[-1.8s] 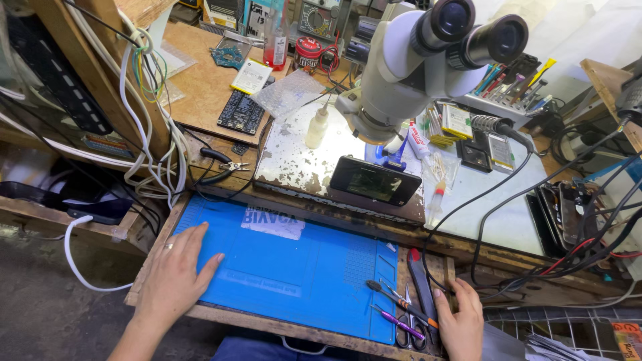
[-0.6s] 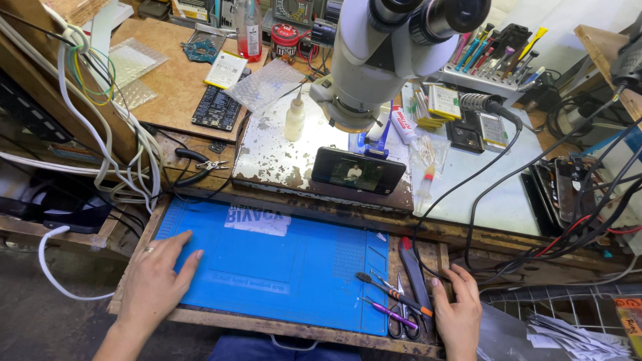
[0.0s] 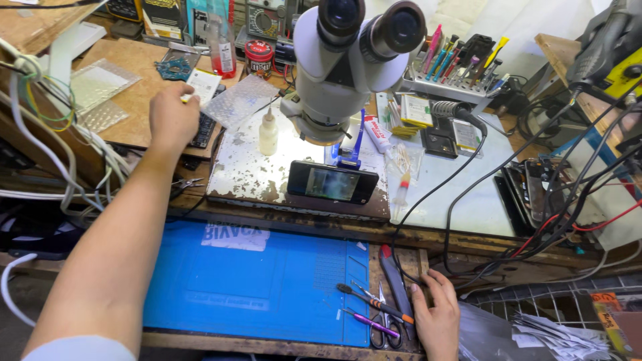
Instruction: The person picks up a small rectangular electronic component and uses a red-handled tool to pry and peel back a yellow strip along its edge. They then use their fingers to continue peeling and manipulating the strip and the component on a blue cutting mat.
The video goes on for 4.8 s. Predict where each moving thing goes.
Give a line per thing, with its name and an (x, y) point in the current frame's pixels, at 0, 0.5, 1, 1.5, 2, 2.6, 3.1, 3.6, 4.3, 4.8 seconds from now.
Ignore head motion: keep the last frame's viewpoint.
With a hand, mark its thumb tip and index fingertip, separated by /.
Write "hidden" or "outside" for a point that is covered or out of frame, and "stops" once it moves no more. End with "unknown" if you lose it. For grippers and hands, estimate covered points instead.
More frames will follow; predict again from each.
silver phone battery with yellow edges: (203, 86) (200, 83) (185, 107) (222, 238) (232, 298) (219, 328) (224, 336) outside (222, 335) (221, 338)
left hand: (198, 95)/(192, 89) (194, 86)/(186, 77) (178, 121)/(171, 116) (201, 254)/(205, 236) (207, 315)/(213, 295) (208, 327)/(216, 312) (208, 334)/(217, 319) (179, 357)/(184, 341) (210, 329)/(221, 310) outside/(227, 309)
right hand: (416, 286)/(424, 276) (416, 285)/(423, 275) (416, 283)/(424, 271) (427, 281)/(433, 274) (287, 300)/(284, 281) (234, 312)/(228, 304) (240, 309)/(236, 310) (203, 340)/(200, 331) (390, 322)/(390, 307) (394, 297)/(405, 276)

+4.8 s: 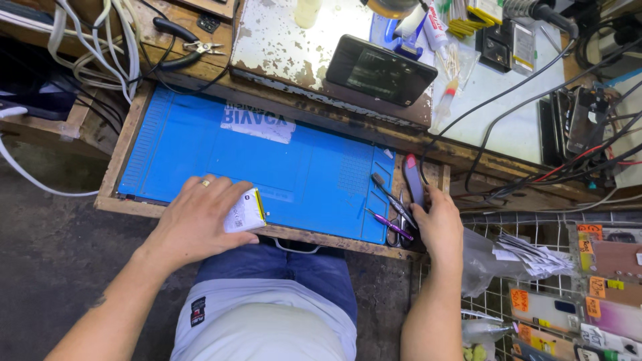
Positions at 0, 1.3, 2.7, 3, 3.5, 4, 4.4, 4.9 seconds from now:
gray and red utility knife: (415, 186) (327, 219) (289, 255) (288, 255) (290, 269) (288, 256) (286, 257) (290, 271)
left hand: (253, 241)/(251, 184) (254, 241)/(248, 194) stops
right hand: (413, 205)/(428, 187) (298, 205)/(312, 201) (271, 240)/(277, 225) (271, 240)/(274, 225) (273, 252)/(274, 236) (272, 237)/(275, 224) (272, 240)/(274, 225) (274, 253)/(276, 239)

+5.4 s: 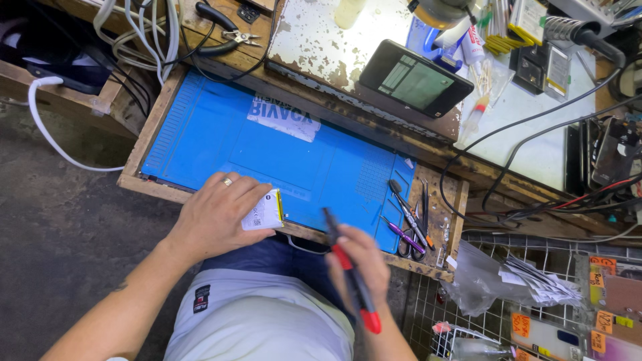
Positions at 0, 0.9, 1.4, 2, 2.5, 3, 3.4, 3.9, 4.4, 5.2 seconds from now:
silver phone battery with yellow edges: (262, 212) (277, 211) (281, 210) (285, 214) (285, 213) (284, 216) stops
gray and red utility knife: (351, 275) (417, 228) stops
left hand: (269, 234)/(267, 188) (283, 234)/(281, 184) (287, 235)/(280, 181) (287, 238)/(285, 187) (283, 234)/(285, 189) (279, 235)/(283, 193) (277, 237)/(280, 194) (275, 241)/(278, 196) (277, 246)/(279, 196) (286, 249)/(289, 194)
right hand: (330, 253)/(341, 241) (351, 214)/(355, 204) (305, 216)/(304, 209) (303, 212)/(300, 204) (302, 212)/(299, 205) (296, 211)/(297, 204) (295, 212)/(294, 206) (294, 214)/(292, 209) (293, 214)/(291, 211) (308, 221)/(305, 212)

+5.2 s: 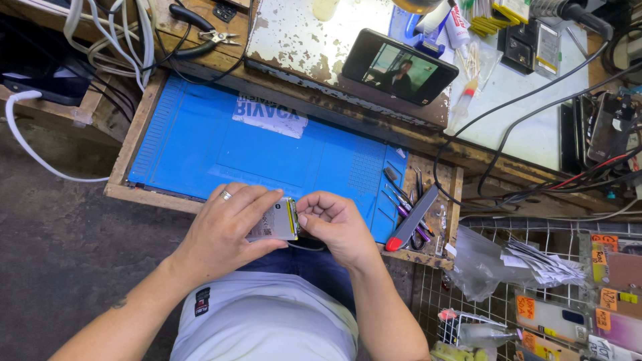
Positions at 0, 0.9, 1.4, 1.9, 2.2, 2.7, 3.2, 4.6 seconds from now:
silver phone battery with yellow edges: (274, 220) (279, 217) (282, 222) (293, 239) (298, 241) (300, 242) (300, 239) (296, 236)
left hand: (280, 249)/(277, 193) (287, 246)/(292, 202) (295, 249)/(288, 203) (293, 229)/(295, 204) (298, 234)/(300, 210) (300, 237)/(299, 215) stops
right hand: (301, 218)/(298, 210) (306, 221)/(303, 206) (309, 222)/(307, 214) (326, 221)/(323, 213) (330, 221)/(327, 213) (329, 222)/(327, 213) (325, 233)/(323, 221) (317, 232)/(319, 221)

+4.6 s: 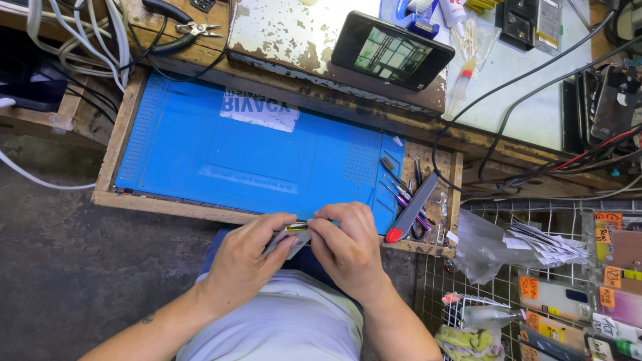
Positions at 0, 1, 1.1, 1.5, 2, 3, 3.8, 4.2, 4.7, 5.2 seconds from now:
silver phone battery with yellow edges: (291, 238) (294, 235) (293, 235) (294, 234) (290, 241) (305, 229) (303, 235) (304, 230) stops
left hand: (294, 241)/(291, 219) (294, 246)/(296, 223) (294, 245)/(296, 222) (294, 243)/(294, 222) (293, 240)/(293, 221) (291, 217)/(299, 219) (287, 224)/(286, 227) (288, 217)/(283, 217) stops
right hand: (313, 232)/(313, 221) (309, 231)/(308, 223) (308, 230)/(310, 223) (306, 231)/(309, 225) (302, 231)/(307, 224) (317, 224)/(324, 204) (312, 225)/(308, 213) (314, 218)/(313, 204) (312, 216)/(316, 194) (311, 217)/(313, 197)

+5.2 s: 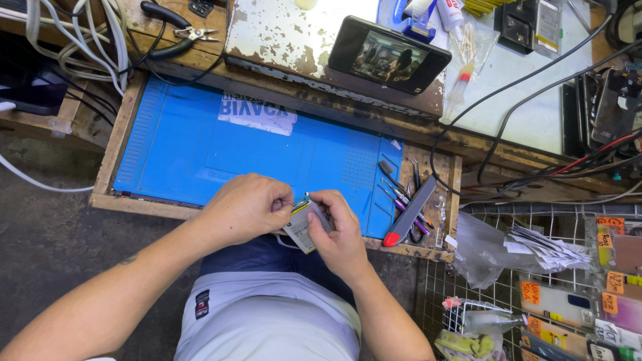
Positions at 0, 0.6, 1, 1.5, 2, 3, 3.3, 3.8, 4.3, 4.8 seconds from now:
silver phone battery with yellow edges: (305, 226) (303, 226) (303, 229) (303, 232) (302, 231) (299, 240) (295, 241) (295, 240) stops
left hand: (287, 211)/(283, 211) (290, 210)/(285, 212) (291, 210)/(284, 211) (293, 212)/(289, 213) (292, 212)/(288, 212) (299, 216)/(298, 222) (297, 220)/(293, 223) (296, 217)/(294, 221) (292, 217)/(291, 220) (293, 212)/(290, 211)
right hand: (309, 216)/(311, 196) (308, 217)/(310, 197) (307, 217)/(309, 199) (311, 222)/(307, 207) (308, 220)/(306, 204) (317, 231)/(308, 214) (314, 232)/(309, 220) (315, 230)/(309, 216) (315, 227)/(307, 215) (307, 229)/(301, 209)

